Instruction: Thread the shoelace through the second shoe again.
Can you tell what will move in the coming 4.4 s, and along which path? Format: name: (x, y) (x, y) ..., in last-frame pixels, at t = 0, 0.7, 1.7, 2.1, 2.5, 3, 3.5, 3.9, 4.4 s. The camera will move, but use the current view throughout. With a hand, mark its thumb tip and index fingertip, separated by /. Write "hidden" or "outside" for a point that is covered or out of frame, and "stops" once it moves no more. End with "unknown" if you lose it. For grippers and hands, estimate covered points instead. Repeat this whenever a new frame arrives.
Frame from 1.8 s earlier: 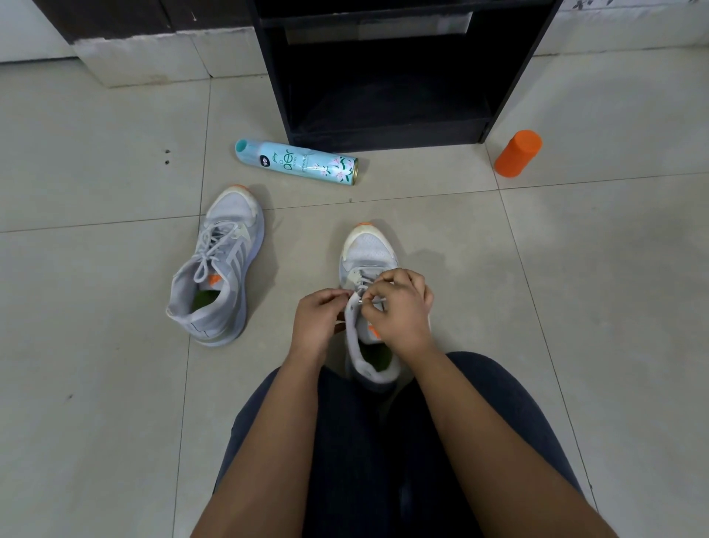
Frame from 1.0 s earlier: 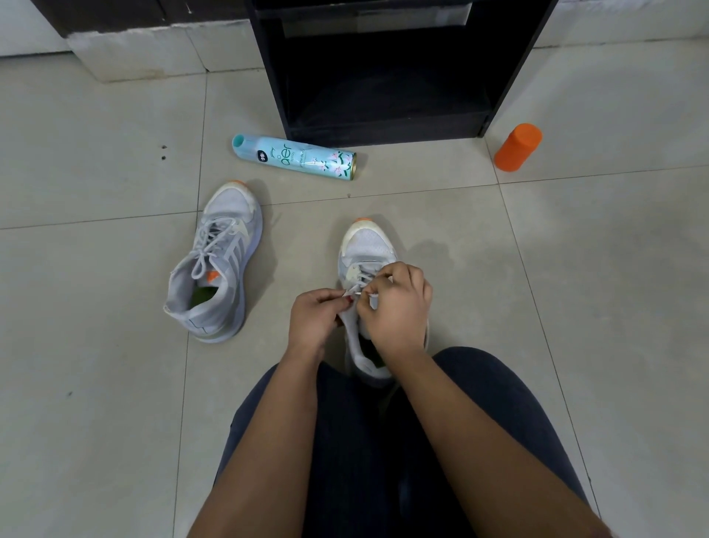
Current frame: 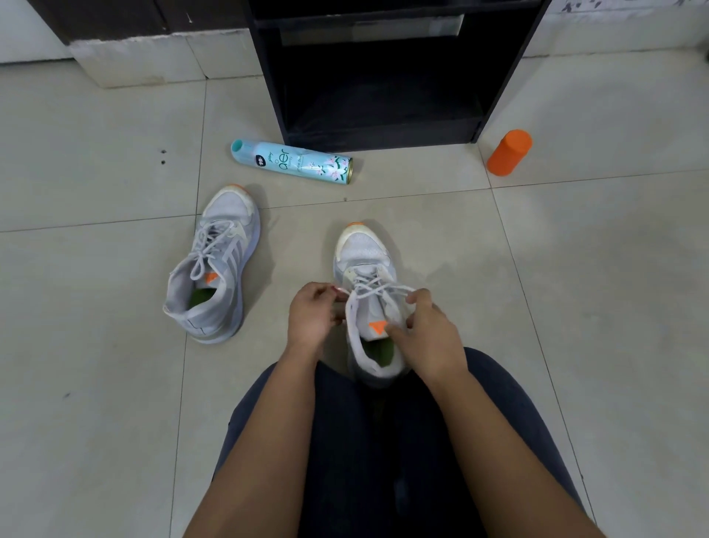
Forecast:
white shoelace: (371, 287) (362, 285) (361, 283) (362, 282) (364, 278) (360, 277) (367, 279) (377, 284) (378, 286)
left hand: (332, 292)/(340, 292) (288, 289)/(285, 265) (331, 290)/(335, 291) (327, 285)/(331, 280) (355, 278)/(368, 287) (316, 284)/(312, 275) (354, 280)/(355, 278) (376, 300)/(372, 307) (378, 298)/(376, 303)
right hand: (391, 322)/(407, 303) (393, 301)/(398, 303) (399, 287)/(396, 283) (403, 285)/(395, 293) (372, 290)/(365, 243) (391, 281)/(380, 270) (382, 291)/(388, 291) (391, 293)/(388, 301) (387, 292)/(384, 298)

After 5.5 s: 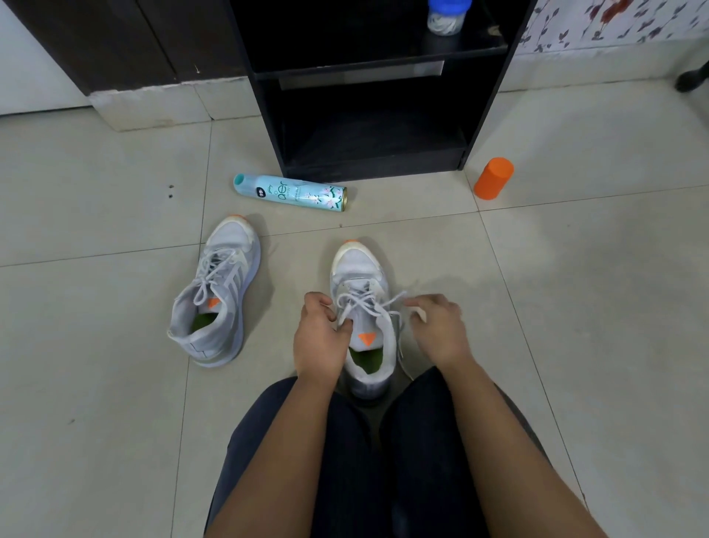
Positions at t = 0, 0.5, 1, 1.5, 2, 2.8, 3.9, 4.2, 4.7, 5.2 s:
white shoelace: (368, 302) (369, 305) (387, 297) (393, 303) (377, 302) (359, 298) (359, 305) (356, 306) (360, 300) (360, 296)
left hand: (350, 317)/(331, 303) (345, 321)/(336, 303) (386, 300)/(385, 269) (389, 309)/(393, 298) (363, 320)/(351, 296) (335, 314)/(347, 323) (318, 308)/(327, 306) (290, 307)/(297, 302) (334, 320)/(341, 324) (322, 273)/(338, 287)
right hand: (417, 316)/(406, 307) (419, 338)/(422, 347) (401, 281)/(388, 282) (403, 285)/(392, 279) (408, 294)/(393, 280) (351, 311)/(350, 311) (384, 323)/(392, 327) (386, 327)/(393, 327) (388, 310)/(385, 312) (391, 276)/(377, 287)

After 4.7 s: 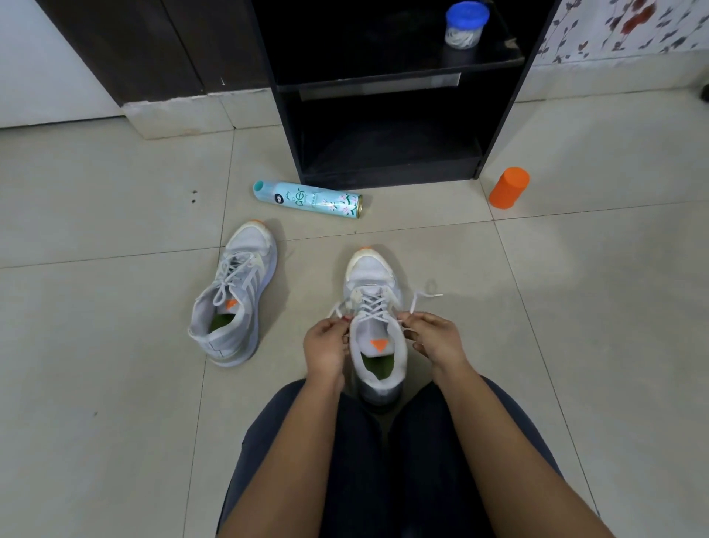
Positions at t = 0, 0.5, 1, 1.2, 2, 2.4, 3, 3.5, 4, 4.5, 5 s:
white shoelace: (373, 305) (373, 301) (381, 299) (382, 302) (388, 307) (384, 315) (378, 305) (380, 308) (381, 306) (374, 310) (369, 299)
left hand: (347, 324)/(354, 329) (337, 278)/(352, 291) (366, 255)/(370, 245) (371, 255)/(373, 246) (391, 252)/(398, 240) (373, 253)/(376, 249) (372, 245)/(376, 239) (374, 244)/(378, 236) (374, 245)/(379, 236) (339, 316)/(352, 328) (360, 301)/(369, 296)
right hand: (401, 316)/(397, 318) (404, 282)/(390, 292) (393, 258)/(385, 248) (388, 264)/(387, 256) (398, 268)/(390, 260) (407, 259)/(398, 255) (382, 254)/(376, 247) (388, 256)/(382, 249) (390, 256)/(383, 251) (403, 315)/(398, 322) (385, 310)/(374, 306)

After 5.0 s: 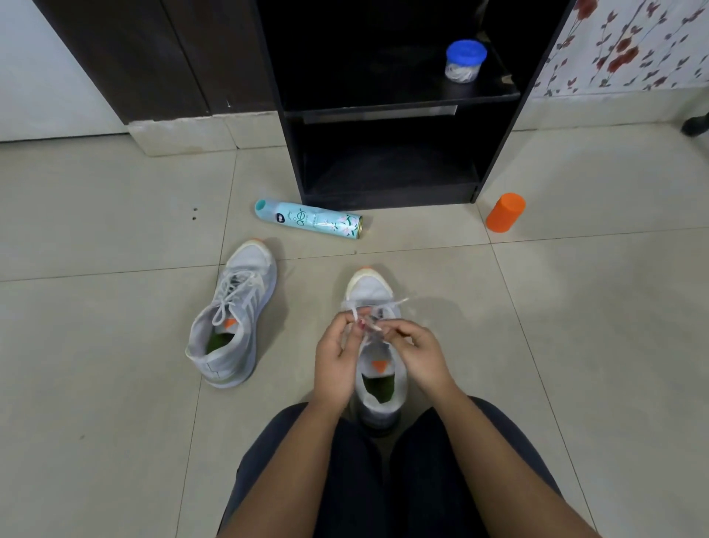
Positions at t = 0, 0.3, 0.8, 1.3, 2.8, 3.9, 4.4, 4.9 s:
left hand: (361, 323)/(370, 317) (366, 325)/(368, 322) (363, 332)/(367, 341) (354, 335)/(366, 328) (369, 327)/(383, 327) (372, 333)/(369, 329) (366, 332)/(371, 325) (365, 338)/(362, 340)
right hand: (386, 332)/(375, 327) (393, 339)/(383, 342) (379, 341)/(368, 323) (439, 309)/(455, 335) (385, 327)/(376, 320) (379, 322)/(373, 329) (379, 322)/(374, 322) (377, 327)/(374, 318)

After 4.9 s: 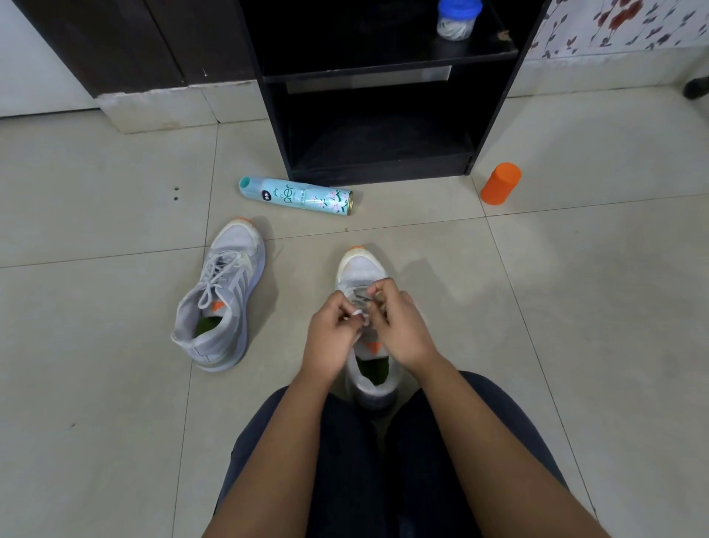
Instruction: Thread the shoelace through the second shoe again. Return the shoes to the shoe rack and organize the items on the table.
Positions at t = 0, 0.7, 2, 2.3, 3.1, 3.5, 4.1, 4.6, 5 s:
white and gray sneaker: (368, 329) (368, 329) (368, 329) (364, 332) (367, 334) (367, 330) (365, 321) (387, 310) (398, 307)
white and gray sneaker: (219, 296) (219, 296) (219, 296) (219, 296) (219, 296) (219, 296) (223, 294) (326, 301) (338, 303)
white shoelace: (361, 311) (363, 339) (357, 341) (355, 338) (365, 340) (388, 335) stops
left hand: (358, 318)/(354, 320) (356, 324)/(353, 324) (342, 323)/(344, 337) (340, 318)/(343, 325) (339, 321)/(340, 328) (357, 337)/(348, 325) (248, 334)/(227, 301) (346, 335)/(343, 302) (347, 368)/(330, 342)
right hand: (370, 306)/(367, 297) (364, 323)/(368, 326) (372, 334)/(385, 331) (371, 344)/(377, 320) (394, 314)/(398, 320) (386, 342)/(389, 335) (393, 333)/(395, 330) (413, 322)/(411, 317) (387, 374)/(408, 332)

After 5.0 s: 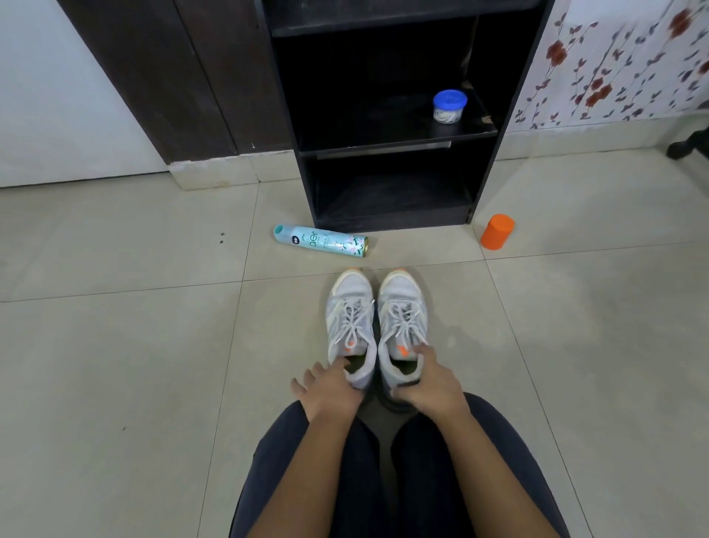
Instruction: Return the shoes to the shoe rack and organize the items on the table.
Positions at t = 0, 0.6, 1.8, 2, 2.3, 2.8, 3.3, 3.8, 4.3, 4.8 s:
white and gray sneaker: (402, 333) (424, 219) outside (364, 24) stops
white and gray sneaker: (351, 328) (353, 212) outside outside (304, 9) stops
light blue spray can: (321, 241) (321, 241) (321, 241) (321, 241) (321, 241) (320, 237) (382, 253) (425, 232) (498, 85) outside
orange cylindrical container: (497, 232) (497, 232) (497, 232) (497, 232) (497, 232) (497, 232) (497, 232) (493, 233) (537, 125) outside
left hand: (357, 385)/(344, 362) (371, 294)/(356, 286) outside outside (318, 195)/(315, 186) (310, 252)/(308, 251) (389, 248)/(384, 248) (439, 230)/(429, 225) (522, 78)/(498, 79) outside
right hand: (391, 389)/(411, 355) (418, 308)/(431, 285) outside outside (367, 205)/(365, 198) (356, 252)/(355, 230) (434, 260)/(433, 264) (486, 232)/(508, 223) (537, 110)/(561, 112) outside

